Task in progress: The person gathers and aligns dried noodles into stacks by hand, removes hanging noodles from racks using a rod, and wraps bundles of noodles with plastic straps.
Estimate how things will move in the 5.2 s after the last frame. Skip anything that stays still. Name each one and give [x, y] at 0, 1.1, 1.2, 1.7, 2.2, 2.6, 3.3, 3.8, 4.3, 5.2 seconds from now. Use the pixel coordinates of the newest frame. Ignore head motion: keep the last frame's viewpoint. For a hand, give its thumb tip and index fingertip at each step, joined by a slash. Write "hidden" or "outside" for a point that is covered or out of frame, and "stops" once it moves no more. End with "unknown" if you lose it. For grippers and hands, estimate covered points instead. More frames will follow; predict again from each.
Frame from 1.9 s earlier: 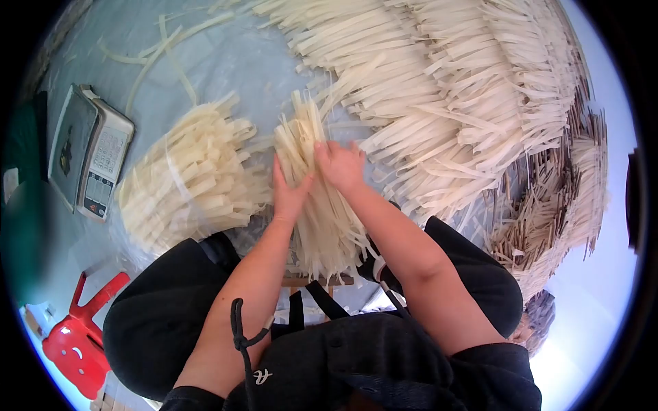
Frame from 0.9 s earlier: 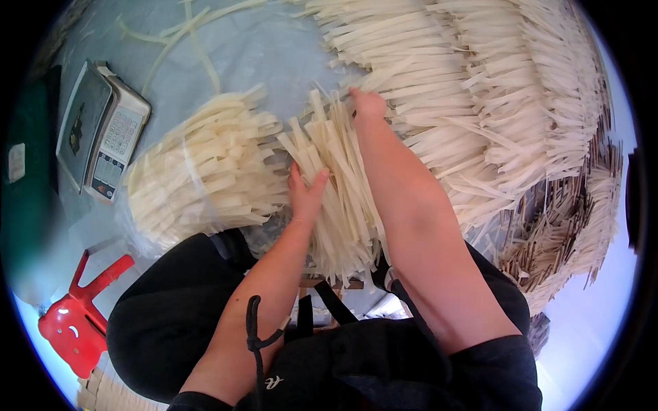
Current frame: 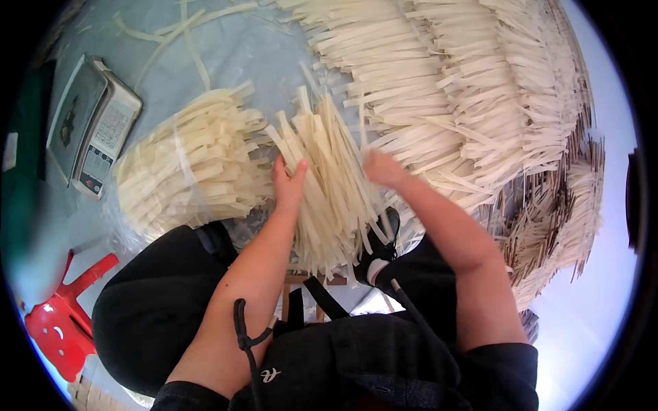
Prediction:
loose bunch of flat dried noodles: [324, 180] [324, 197] [324, 190] [324, 191] [316, 193] [321, 186] [332, 193] [333, 205] [325, 204] [316, 201]
left hand: [305, 162]/[283, 152] [312, 165]/[280, 151] [311, 162]/[280, 151] [312, 163]/[278, 152] [320, 177]/[277, 162] [319, 176]/[277, 160] [332, 184]/[315, 166] [327, 192]/[307, 171] [318, 191]/[312, 183] [318, 186]/[314, 176]
right hand: [364, 168]/[368, 164] [277, 123]/[285, 127] [290, 86]/[297, 86] [379, 41]/[377, 52] [326, 180]/[335, 176] [320, 88]/[328, 76] [345, 167]/[356, 150] [308, 133]/[311, 101] [323, 181]/[320, 172] [323, 184]/[320, 163]

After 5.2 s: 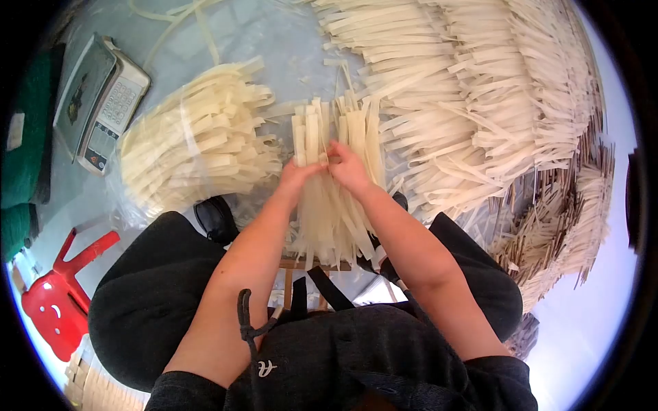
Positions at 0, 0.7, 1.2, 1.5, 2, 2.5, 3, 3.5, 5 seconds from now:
loose bunch of flat dried noodles: [323, 180] [327, 170] [330, 133] [382, 172] [386, 288] [342, 224] [412, 291] [444, 319] [424, 274]
left hand: [325, 163]/[321, 154] [336, 161]/[331, 148] [352, 125]/[342, 103] [490, 152]/[433, 82] [464, 316]/[431, 188] [389, 267]/[358, 100] [471, 302]/[460, 253] [503, 325]/[495, 290] [542, 296]/[523, 217]
right hand: [330, 162]/[329, 142] [345, 158]/[345, 149] [375, 135]/[356, 128] [462, 204]/[463, 149] [450, 363]/[451, 309] [530, 253]/[516, 251] [588, 226]/[575, 173] [627, 241]/[597, 180] [376, 370]/[386, 273]

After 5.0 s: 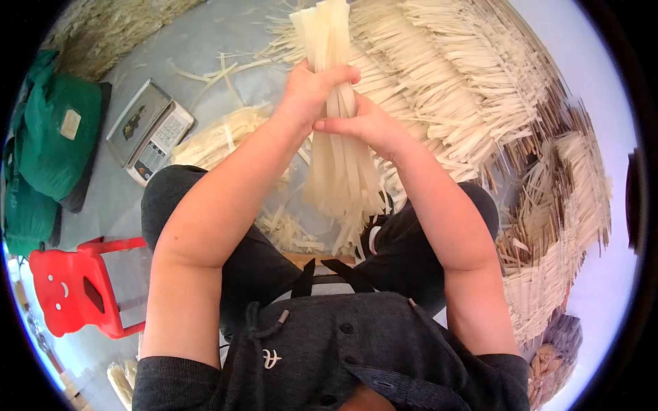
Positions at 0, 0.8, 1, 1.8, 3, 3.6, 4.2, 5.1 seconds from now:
loose bunch of flat dried noodles: [337, 111] [305, 88] [282, 115] [270, 143] [239, 132] [245, 131] [245, 131] [252, 143]
clear plastic bag of dried noodles: [218, 142] [218, 142] [218, 142] [200, 143] stops
left hand: [354, 69]/[347, 67] [241, 63]/[242, 64] [233, 126]/[227, 132] [210, 140]/[211, 137] [235, 147]/[229, 143] stops
right hand: [318, 129]/[317, 106] [291, 94]/[293, 72] [284, 124]/[282, 107] [282, 143]/[272, 134] [253, 141]/[242, 130] [304, 144]/[309, 147] [303, 169]/[302, 157] [284, 149]/[287, 153]

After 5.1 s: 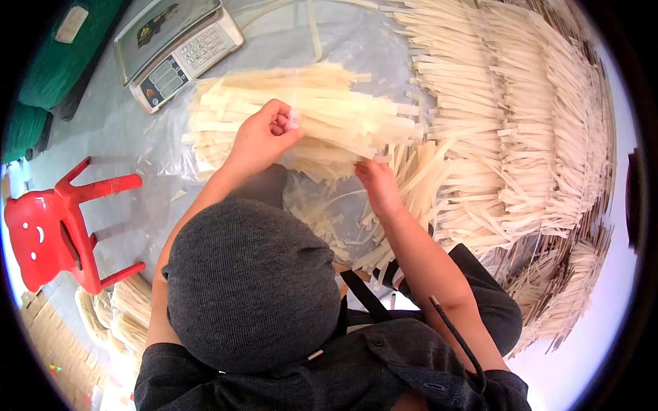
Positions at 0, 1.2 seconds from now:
loose bunch of flat dried noodles: [324, 121] [273, 116]
left hand: [300, 134]/[293, 123] [192, 105]/[194, 96]
right hand: [367, 155]/[363, 153] [350, 95]/[360, 89]

